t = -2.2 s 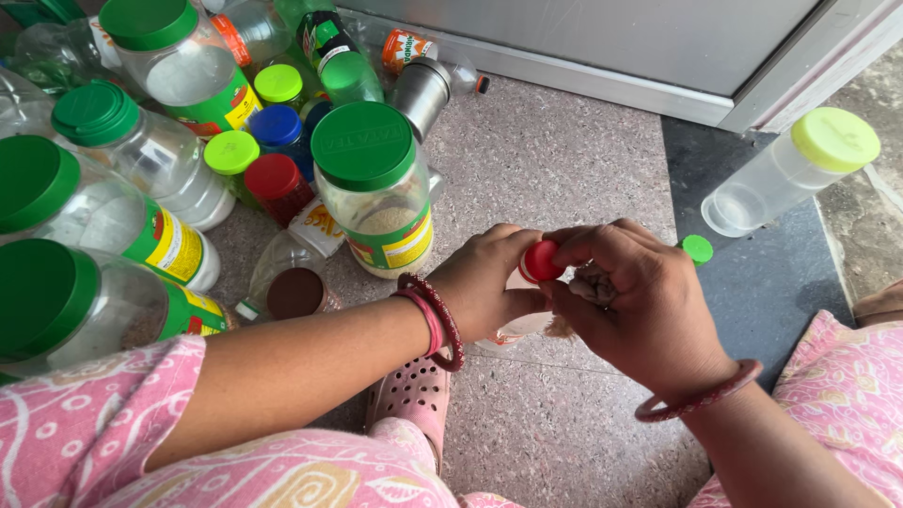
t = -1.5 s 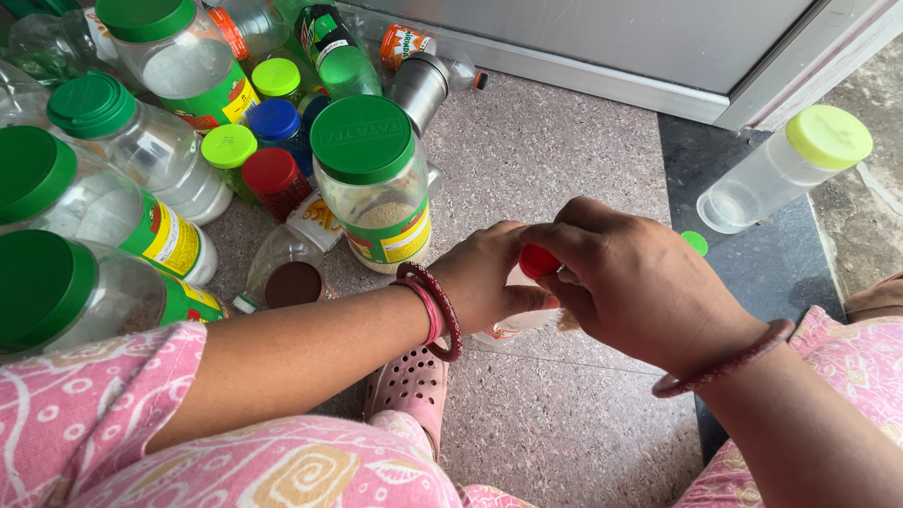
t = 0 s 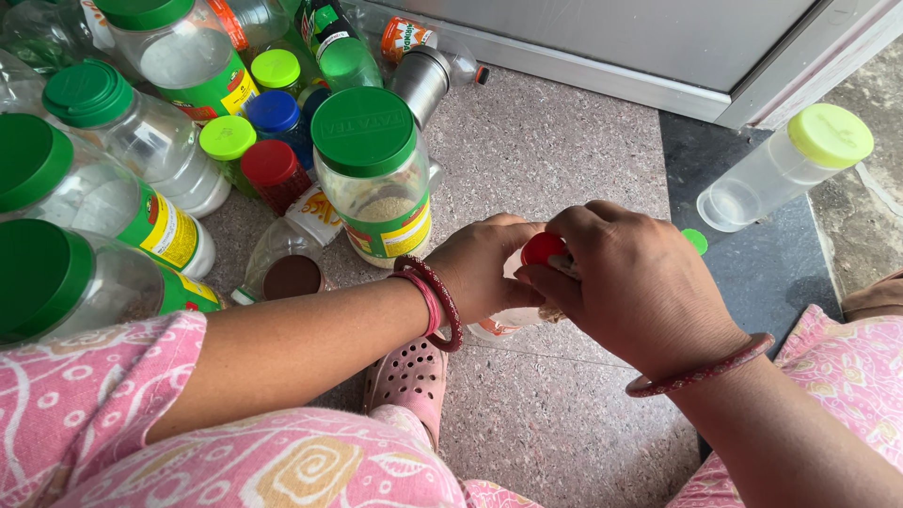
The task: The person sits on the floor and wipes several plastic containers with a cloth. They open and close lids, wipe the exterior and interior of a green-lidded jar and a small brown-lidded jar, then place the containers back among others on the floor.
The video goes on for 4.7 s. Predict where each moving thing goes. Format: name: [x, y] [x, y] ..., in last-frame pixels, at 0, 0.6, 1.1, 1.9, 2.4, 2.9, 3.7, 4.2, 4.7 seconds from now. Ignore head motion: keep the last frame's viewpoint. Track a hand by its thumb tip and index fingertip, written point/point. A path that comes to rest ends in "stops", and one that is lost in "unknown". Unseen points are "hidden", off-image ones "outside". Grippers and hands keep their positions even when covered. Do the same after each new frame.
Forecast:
clear bottle with red cap and orange label: [519, 288] [518, 286] [519, 285] [504, 277] [510, 277] [511, 282] [513, 279] [515, 280] [525, 286]
off-white wiping cloth: [556, 289] [561, 280] [568, 275] hidden hidden hidden [589, 334] [594, 282] [584, 324]
left hand: [552, 309]/[562, 237] [552, 306]/[560, 242] [557, 309]/[565, 240] [543, 264]/[516, 228] [549, 270]/[523, 226] [549, 274]/[528, 228] [553, 275]/[532, 219] [554, 283]/[534, 217] [552, 328]/[560, 246]
right hand: [534, 279]/[556, 247] [530, 286]/[528, 215] [521, 285]/[550, 216] [546, 374]/[521, 354] [551, 412]/[507, 389] [554, 410]/[522, 382] [581, 308]/[580, 305] [589, 242]/[575, 215] [560, 297]/[540, 253]

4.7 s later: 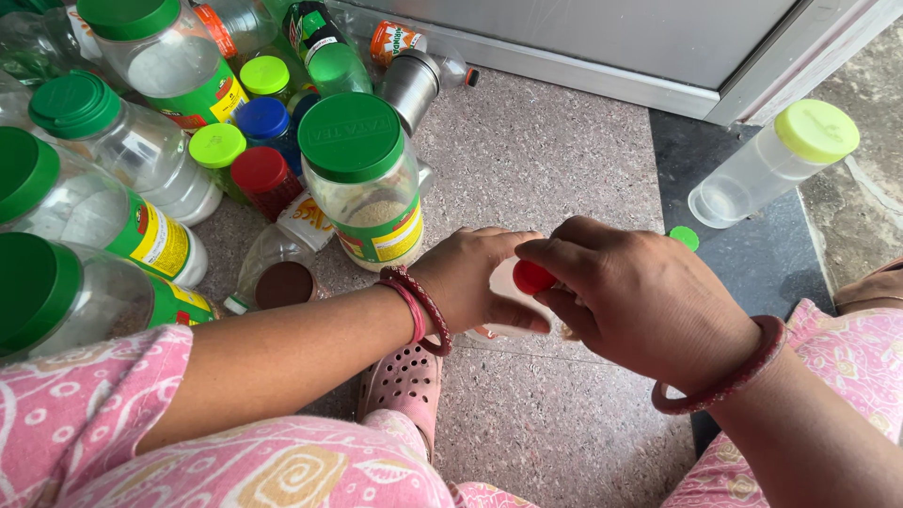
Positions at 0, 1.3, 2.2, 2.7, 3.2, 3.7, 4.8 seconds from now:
left hand: [542, 333]/[549, 251] [539, 347]/[557, 251] [535, 338]/[550, 247] [541, 335]/[543, 246] [530, 348]/[552, 256] [530, 327]/[538, 245] [524, 301]/[513, 248]
right hand: [547, 304]/[526, 260] [532, 307]/[552, 278] [547, 302]/[545, 266] [519, 282]/[574, 275] [544, 311]/[545, 272] [511, 285]/[550, 261] [509, 267]/[540, 250]

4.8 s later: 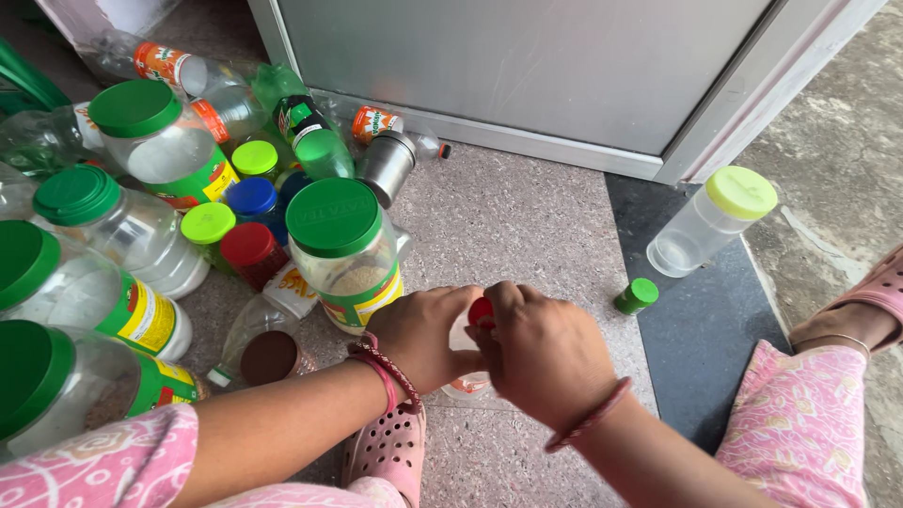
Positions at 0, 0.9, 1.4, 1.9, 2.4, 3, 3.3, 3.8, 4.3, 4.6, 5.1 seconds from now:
clear bottle with red cap and orange label: [470, 346] [661, 211] [671, 212] [670, 198] stops
off-white wiping cloth: hidden [709, 226] [716, 213] [653, 217] [546, 275] [492, 299] [505, 309] [468, 318] [483, 284] [523, 297] [469, 370]
green-lidded Tata Tea jar with grain: [346, 257] [346, 257] [346, 257] [346, 257] [360, 247] [481, 356] [492, 356] [489, 358] [488, 352] [489, 350] [492, 345]
left hand: [489, 362]/[477, 313] [641, 315]/[629, 185] [604, 284]/[586, 172] [472, 241]/[461, 171] [377, 254]/[327, 160] [495, 397]/[473, 251] [498, 408]/[480, 268] [491, 398]/[457, 247] [490, 397]/[462, 247] [492, 393]/[460, 248] [491, 387]/[458, 247]
right hand: [471, 332]/[497, 316] [708, 172]/[721, 157] [722, 162]/[735, 153] [650, 171]/[669, 147] [547, 259]/[552, 245] [503, 351]/[492, 300] [531, 375]/[505, 325] [477, 372]/[458, 344] [499, 306]/[488, 282] [528, 329]/[526, 313] [482, 402]/[475, 382]

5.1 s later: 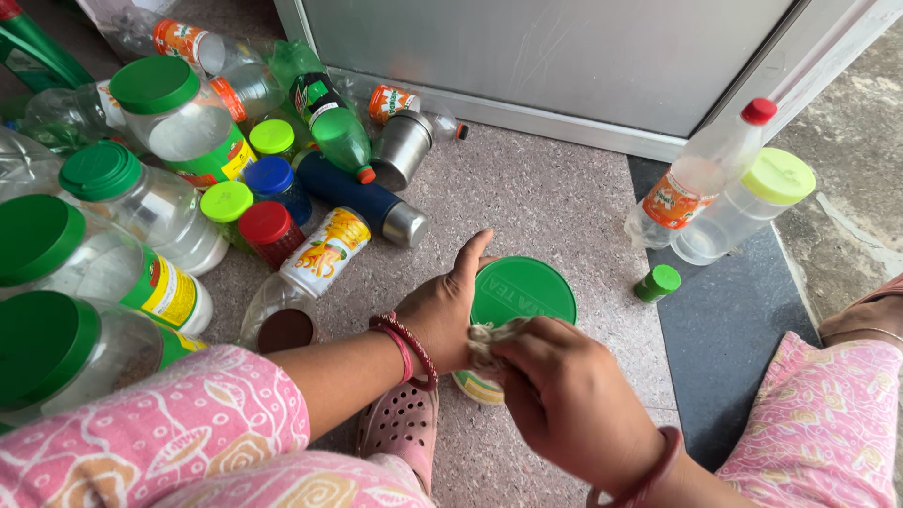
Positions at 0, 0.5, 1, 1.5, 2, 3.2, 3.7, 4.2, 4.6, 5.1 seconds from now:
off-white wiping cloth: [492, 344] [480, 299] [514, 331] [515, 274] [519, 279] [557, 344] [495, 289] [469, 301] [491, 271] [474, 310]
green-lidded Tata Tea jar with grain: [514, 322] [492, 340] [507, 330] [511, 328] [509, 327] [496, 313] [456, 301] [446, 293] [451, 294] [445, 302]
left hand: [512, 363]/[480, 223] [508, 378]/[471, 224] [509, 379]/[476, 224] [512, 374]/[480, 226] [512, 374]/[483, 225] [493, 347]/[469, 239] [476, 316]/[425, 215] [468, 348]/[419, 225] [464, 324]/[412, 220] [458, 346]/[413, 219]
right hand: [506, 376]/[499, 356] [491, 329]/[476, 307] [544, 366]/[519, 352] [533, 294]/[514, 278] [537, 309]/[513, 282] [577, 368]/[562, 351] [469, 362]/[490, 305] [432, 368]/[467, 305] [469, 326]/[493, 270] [484, 347]/[480, 330]

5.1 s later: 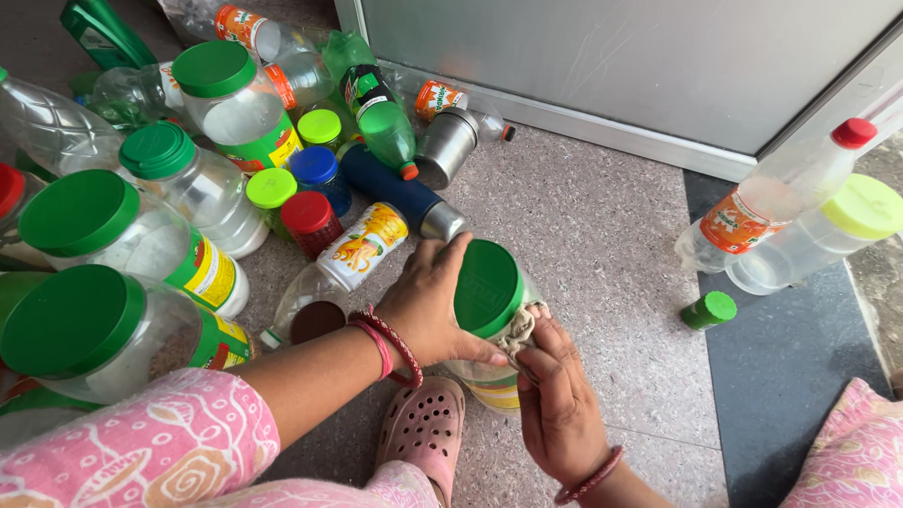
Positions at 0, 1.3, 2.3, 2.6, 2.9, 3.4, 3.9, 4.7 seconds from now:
off-white wiping cloth: [519, 330] hidden [564, 324] [552, 282] [531, 309] [583, 333] [528, 318] [524, 338]
green-lidded Tata Tea jar with grain: [492, 322] [494, 330] [513, 341] [517, 343] [496, 343] [519, 348] [500, 354] [513, 318]
left hand: [498, 366]/[462, 228] [482, 370]/[453, 226] [499, 405]/[514, 257] [491, 407]/[541, 288] [466, 417]/[517, 271] [475, 401]/[520, 282] [461, 406]/[527, 276] [489, 371]/[483, 236]
right hand: [525, 370]/[524, 353] [554, 336]/[542, 316] [565, 328]/[560, 323] [571, 308]/[563, 293] [538, 338]/[530, 319] [580, 348]/[579, 336] [540, 348]/[532, 317] [511, 392]/[514, 353]

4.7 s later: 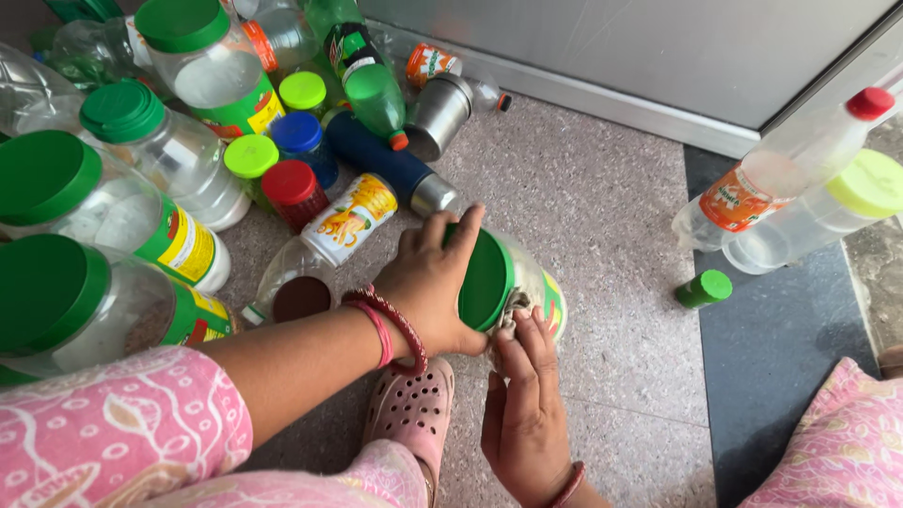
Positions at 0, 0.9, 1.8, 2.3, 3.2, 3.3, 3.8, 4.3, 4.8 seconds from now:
off-white wiping cloth: [515, 310] [534, 332] [510, 240] [499, 349] [552, 292] [545, 293] [584, 320] [521, 304] [531, 301]
green-lidded Tata Tea jar with grain: [504, 289] [500, 300] [520, 329] [498, 296] [509, 294] [507, 296] [525, 338] [503, 329] [508, 311]
left hand: [479, 344]/[474, 202] [492, 375]/[492, 220] [483, 384]/[519, 237] [485, 337]/[444, 209] [497, 335]/[454, 214] [494, 335]/[446, 215] [469, 391]/[529, 260] [466, 399]/[473, 223] [473, 367]/[514, 239]
right hand: [501, 365]/[505, 326] [518, 336]/[543, 282] [521, 257]/[497, 242] [487, 379]/[522, 325] [549, 318]/[547, 290] [534, 336]/[546, 299] [587, 320]/[582, 310] [505, 362]/[523, 306] [520, 344]/[534, 289]

